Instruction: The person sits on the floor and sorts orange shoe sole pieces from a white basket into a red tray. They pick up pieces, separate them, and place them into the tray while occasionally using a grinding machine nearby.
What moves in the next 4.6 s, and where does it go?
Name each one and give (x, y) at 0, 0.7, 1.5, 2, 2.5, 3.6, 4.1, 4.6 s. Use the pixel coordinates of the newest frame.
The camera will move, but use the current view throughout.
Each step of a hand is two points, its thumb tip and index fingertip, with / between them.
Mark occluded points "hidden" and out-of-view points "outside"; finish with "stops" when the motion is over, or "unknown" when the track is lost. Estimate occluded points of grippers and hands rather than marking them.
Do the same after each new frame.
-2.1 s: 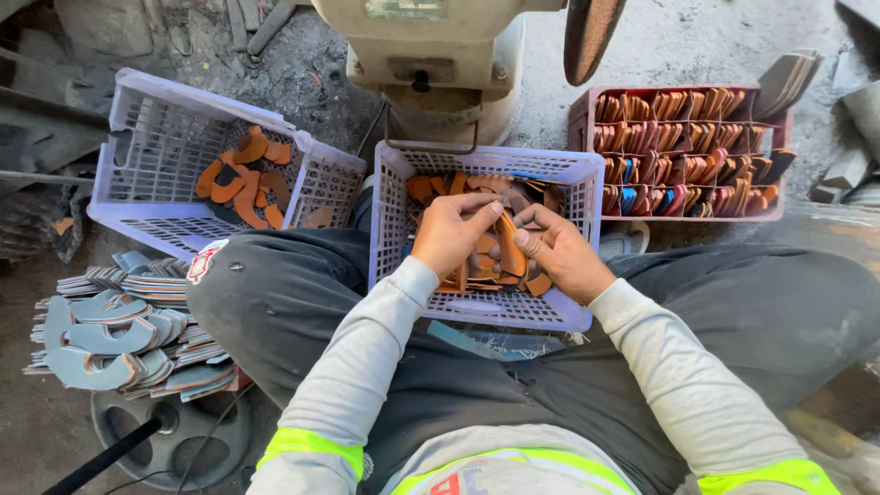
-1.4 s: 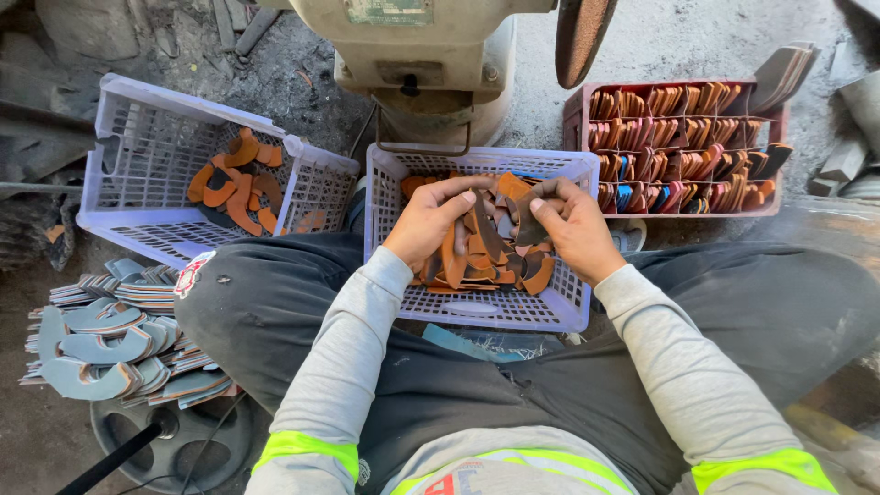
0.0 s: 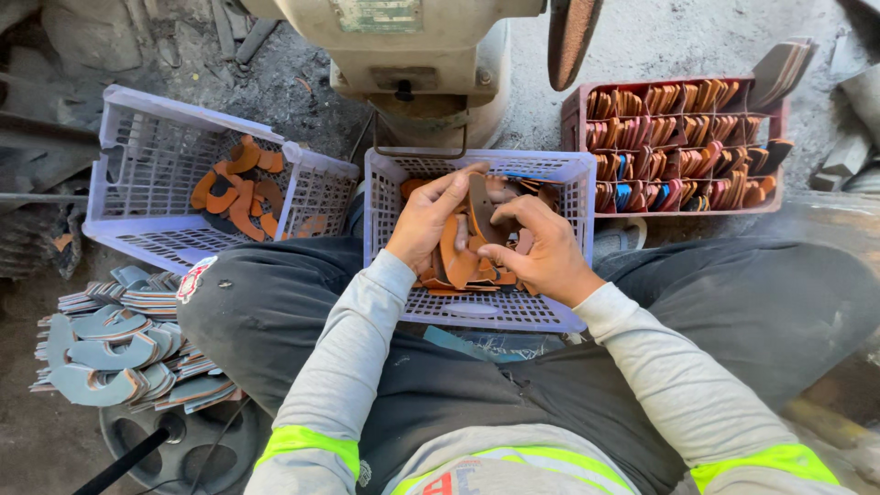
bunch of curved orange sole pieces: (470, 227) (472, 225) (441, 222) (434, 192) (437, 187) (482, 225) (465, 222) (464, 206)
curved brown and black sole piece: hidden hidden hidden hidden hidden (512, 250) (537, 193) (508, 177)
left hand: (460, 180)/(483, 170) (464, 182)/(474, 176) (452, 198)/(447, 186) (454, 206)/(448, 194) (456, 210)/(450, 197) (480, 243)/(484, 213) (473, 205)/(480, 196) (464, 185)/(470, 187)
right hand: (484, 252)/(498, 220) (499, 245)/(503, 226) (538, 238)/(547, 239) (540, 237)/(551, 231) (538, 222)/(543, 218) (521, 239)/(509, 227) (525, 206)/(531, 205) (532, 187)/(536, 180)

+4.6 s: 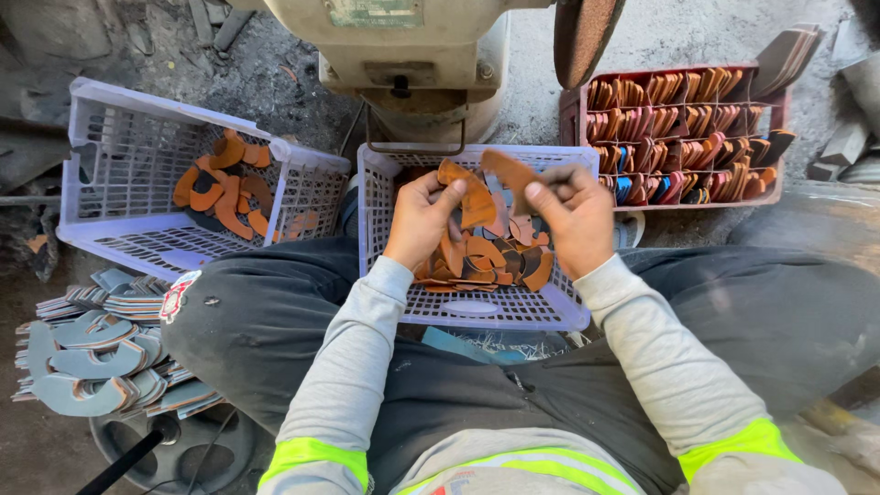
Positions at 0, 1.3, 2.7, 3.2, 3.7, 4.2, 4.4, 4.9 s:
bunch of curved orange sole pieces: (465, 206) (448, 221) (479, 221) (477, 224) (475, 217) (414, 193) (427, 199) (431, 201)
curved brown and black sole piece: (512, 176) (499, 190) (500, 203) hidden hidden hidden hidden hidden
left hand: (465, 184)/(470, 186) (456, 232)/(442, 219) (467, 189)/(479, 183) (473, 188)/(483, 167) (473, 185)/(478, 163) (404, 162)/(405, 141) (417, 172)/(416, 153) (428, 179)/(423, 159)
right hand: (536, 187)/(540, 179) (494, 199)/(506, 201) (510, 210)/(492, 220) (489, 242)/(490, 210) (502, 242)/(491, 198) (530, 197)/(533, 183) (516, 222)/(532, 216) (507, 196)/(506, 188)

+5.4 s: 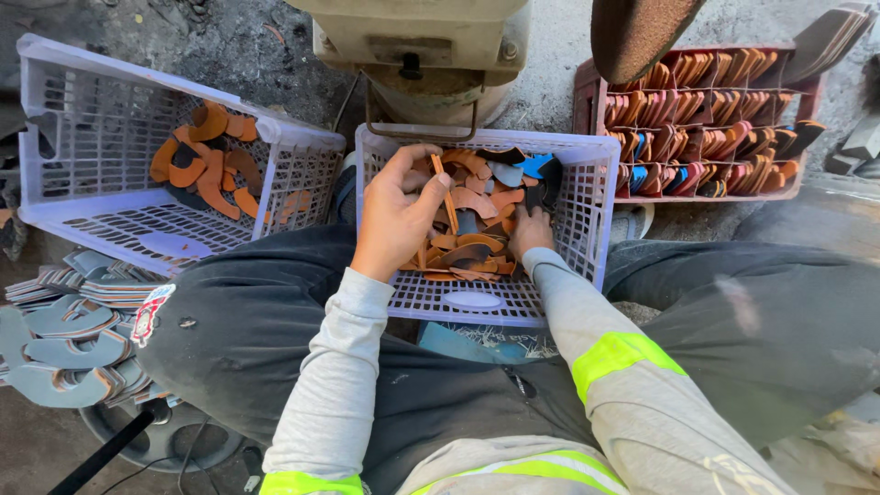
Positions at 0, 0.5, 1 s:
bunch of curved orange sole pieces: (444, 197) (449, 216) (477, 205)
left hand: (447, 178)/(438, 154) (454, 224)/(450, 188) (483, 226)/(472, 198)
right hand: (514, 230)/(514, 199) (515, 210)/(520, 204) (518, 206)/(525, 208)

